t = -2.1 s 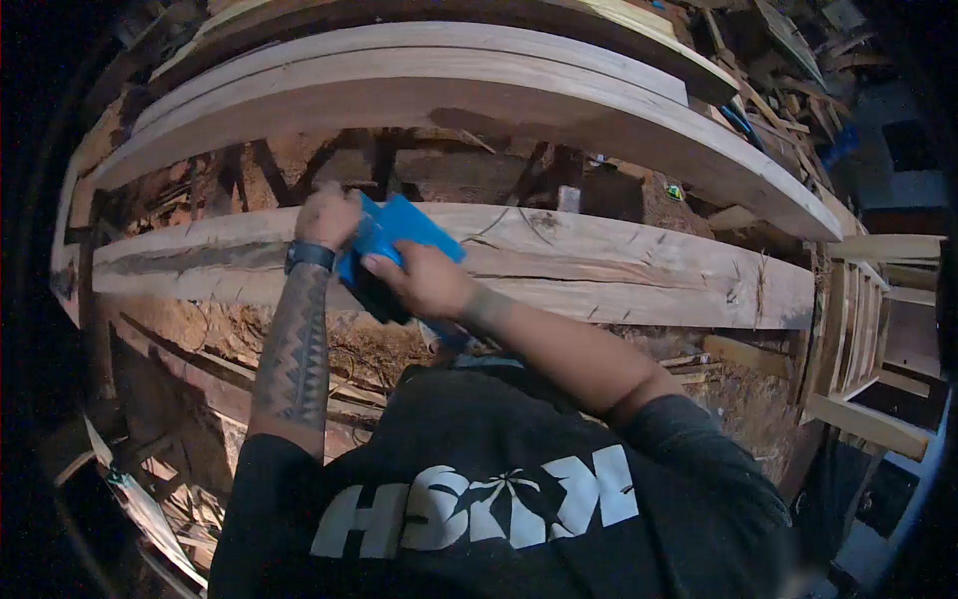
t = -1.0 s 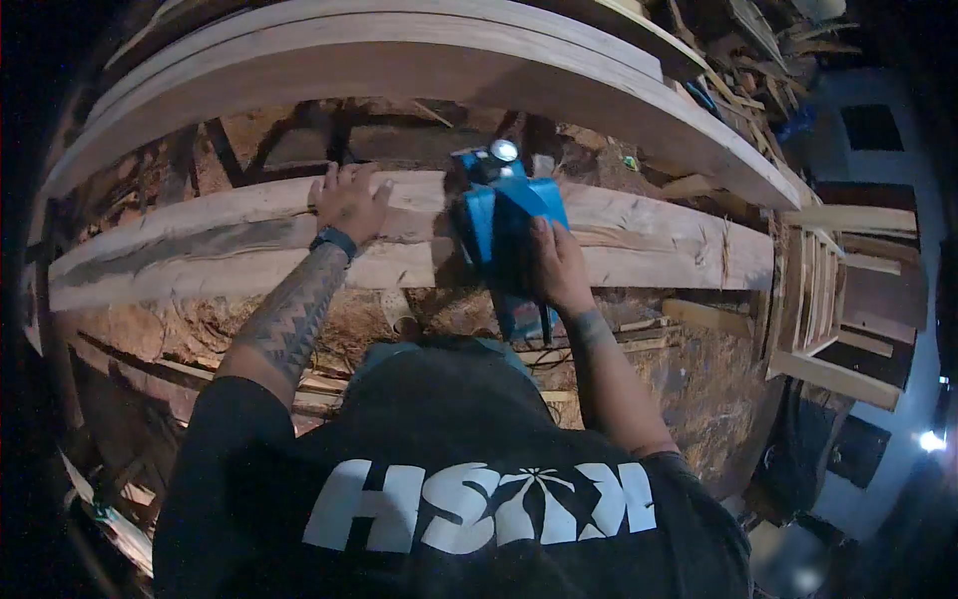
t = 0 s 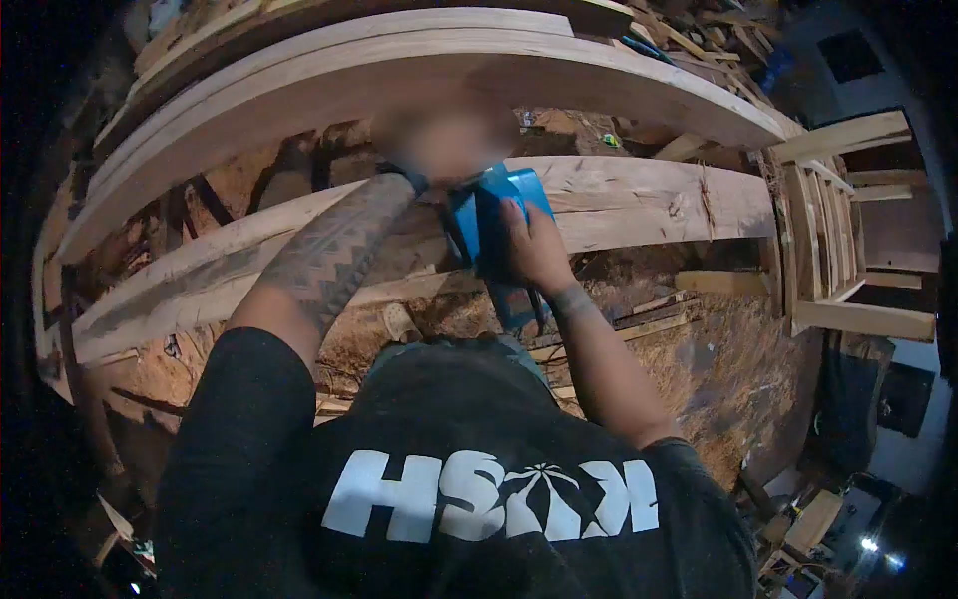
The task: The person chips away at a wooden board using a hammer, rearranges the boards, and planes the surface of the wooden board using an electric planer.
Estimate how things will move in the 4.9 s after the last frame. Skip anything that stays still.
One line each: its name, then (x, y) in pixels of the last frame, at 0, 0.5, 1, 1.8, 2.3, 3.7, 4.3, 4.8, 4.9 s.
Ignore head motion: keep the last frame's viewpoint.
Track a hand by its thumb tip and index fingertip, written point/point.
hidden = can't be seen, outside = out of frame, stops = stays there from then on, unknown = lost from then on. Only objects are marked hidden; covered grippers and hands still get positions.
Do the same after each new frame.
blue electric planer: (500, 225) (530, 231) (545, 234) (566, 214) (579, 208) (644, 235) (613, 263) stops
left hand: (494, 159)/(483, 137) (384, 198)/(358, 176) (387, 199)/(360, 177) (385, 198)/(360, 176) (384, 200)/(361, 177) (383, 198)/(361, 176) (494, 197)/(489, 161) (596, 207)/(593, 194) (591, 204)/(579, 193)
right hand: (506, 211)/(514, 221) (549, 224)/(550, 234) (566, 227)/(564, 240) (592, 206)/(588, 220) (605, 201)/(602, 217) (676, 227)/(668, 242) (630, 273)/(629, 265) (631, 270)/(621, 275) (633, 268)/(624, 273)

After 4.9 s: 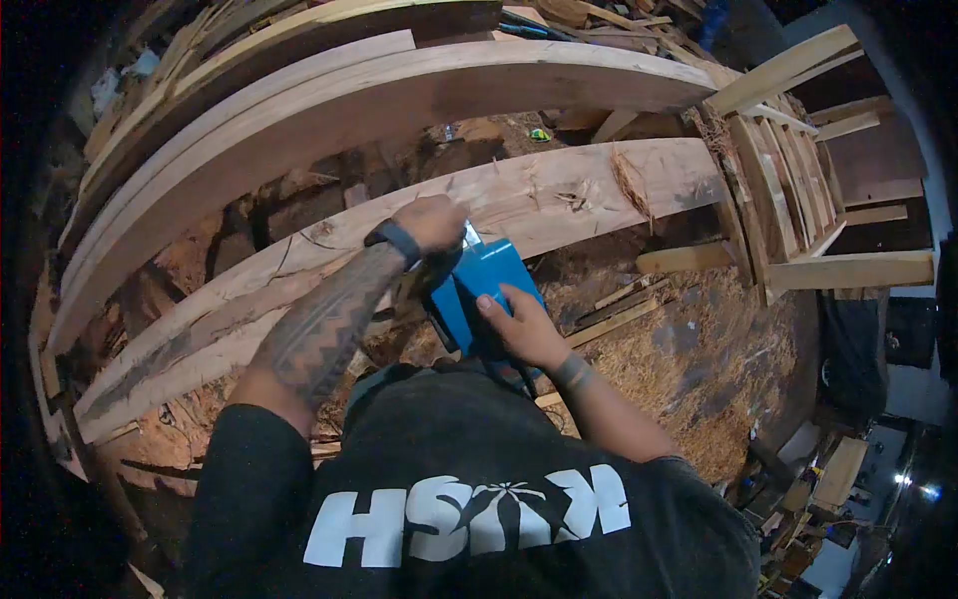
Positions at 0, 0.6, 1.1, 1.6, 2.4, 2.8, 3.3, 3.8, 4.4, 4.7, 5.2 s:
blue electric planer: (484, 294) (491, 207) (492, 220) (462, 224) (460, 276) (438, 224) (560, 295) (571, 266) (585, 243) (593, 214) (624, 229)
left hand: (454, 229)/(444, 218) (310, 253)/(287, 234) (312, 254)/(287, 233) (311, 254)/(286, 234) (308, 254)/(286, 233) (309, 256)/(286, 232) (311, 255)/(288, 232) (401, 214)/(373, 191) stops
right hand: (484, 299)/(489, 301) (510, 193)/(519, 202) (512, 203)/(519, 218) (479, 211)/(485, 222) (474, 262)/(484, 270) (464, 197)/(471, 216) (585, 285)/(589, 288) (594, 264)/(595, 272) (602, 236)/(604, 241) (616, 205)/(616, 217) (655, 218)/(647, 230)

